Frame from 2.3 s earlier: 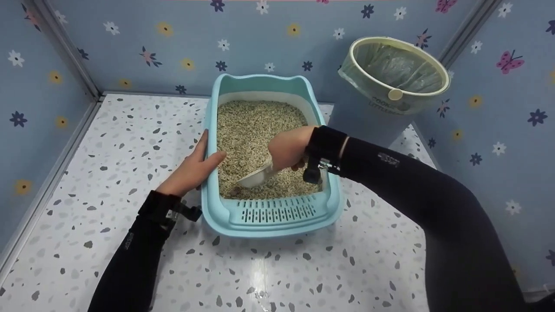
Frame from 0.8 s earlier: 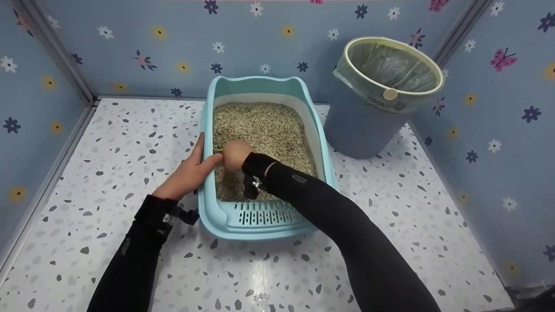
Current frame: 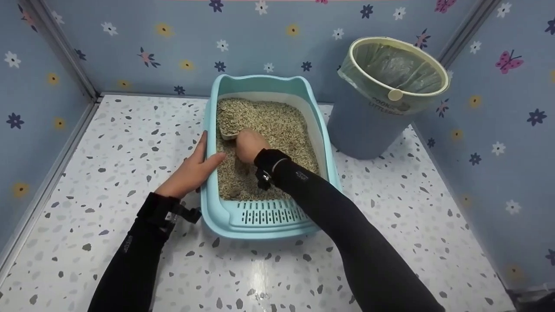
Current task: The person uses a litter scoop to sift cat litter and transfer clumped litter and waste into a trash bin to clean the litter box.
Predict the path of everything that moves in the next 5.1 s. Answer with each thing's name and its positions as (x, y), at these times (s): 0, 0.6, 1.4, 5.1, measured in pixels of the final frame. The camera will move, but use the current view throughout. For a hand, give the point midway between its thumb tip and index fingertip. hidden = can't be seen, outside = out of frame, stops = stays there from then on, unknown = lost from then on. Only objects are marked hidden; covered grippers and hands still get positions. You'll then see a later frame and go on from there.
beige slotted litter scoop: (232, 127) (237, 118) (265, 122) (270, 138)
right hand: (235, 142) (241, 135) (274, 140) (280, 160)

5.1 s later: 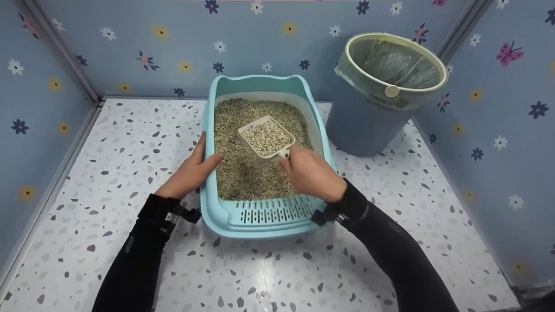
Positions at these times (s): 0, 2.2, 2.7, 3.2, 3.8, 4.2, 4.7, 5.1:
beige slotted litter scoop: (267, 138) (275, 150) (280, 145) (310, 98) (393, 44) (400, 53) (393, 57) (398, 50)
small litter clump: hidden (272, 153) (279, 148) (308, 101) (390, 47) (400, 56) hidden hidden
right hand: (277, 159) (283, 155) (291, 163) (323, 117) (399, 68) (409, 75) (415, 70) (419, 68)

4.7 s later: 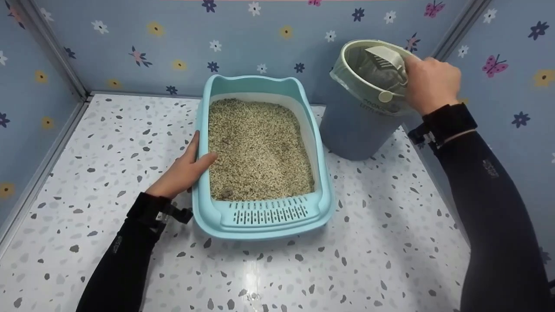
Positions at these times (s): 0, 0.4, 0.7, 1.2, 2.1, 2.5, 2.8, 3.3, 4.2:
light blue litter box: (260, 159) (260, 159) (260, 158) (260, 159) (260, 159) (260, 159) (261, 159) (262, 158) (244, 156)
beige slotted litter scoop: (388, 63) (392, 57) (375, 34) (261, 117) (250, 137) (262, 138) stops
left hand: (202, 134) (202, 134) (201, 134) (201, 134) (201, 134) (202, 133) (197, 134) (200, 176) (172, 157)
right hand: (408, 76) (412, 75) (384, 64) (275, 128) (263, 154) (279, 124) (308, 121) (301, 129) (294, 142)

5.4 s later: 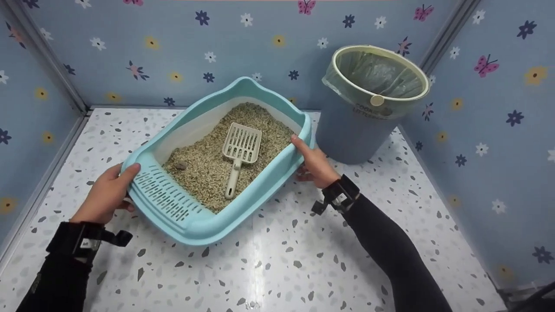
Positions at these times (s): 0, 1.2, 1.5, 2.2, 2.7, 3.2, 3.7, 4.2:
light blue litter box: (221, 161) (227, 156) (227, 156) (236, 153) (236, 154) (241, 155) (245, 159) (247, 158)
left hand: (135, 162) (140, 152) (149, 183) (145, 153) (168, 166) (181, 158) (191, 153) (202, 163)
right hand: (289, 141) (305, 153) (300, 134) (303, 159) (309, 142) (310, 149) (311, 155) (313, 144)

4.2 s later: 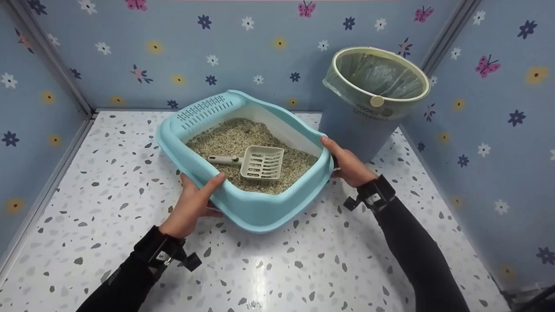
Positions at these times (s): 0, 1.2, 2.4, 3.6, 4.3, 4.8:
light blue litter box: (247, 159) (255, 163) (260, 175) stops
beige slotted litter scoop: (262, 163) (262, 163) (262, 163) (235, 182) (268, 136) (262, 135)
left hand: (203, 164) (197, 153) (198, 161) stops
right hand: (314, 145) (305, 147) (250, 155) (260, 156) (274, 107) (273, 114)

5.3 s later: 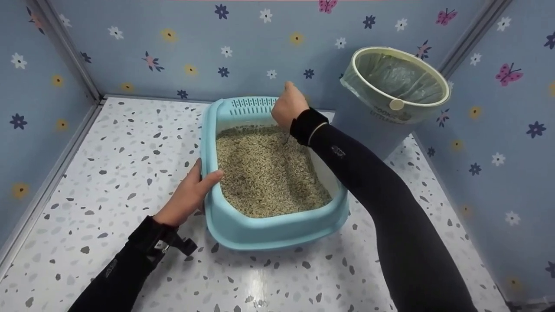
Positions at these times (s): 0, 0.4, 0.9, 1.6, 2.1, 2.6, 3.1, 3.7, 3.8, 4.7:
beige slotted litter scoop: (287, 135) (279, 129) (276, 134) (250, 148) (242, 147) (235, 149) (235, 150) (238, 150) (239, 147) (262, 133)
right hand: (282, 113) (280, 107) (282, 112) (262, 143) (253, 144) (255, 141) (256, 143) (261, 143) (264, 142) (288, 138)

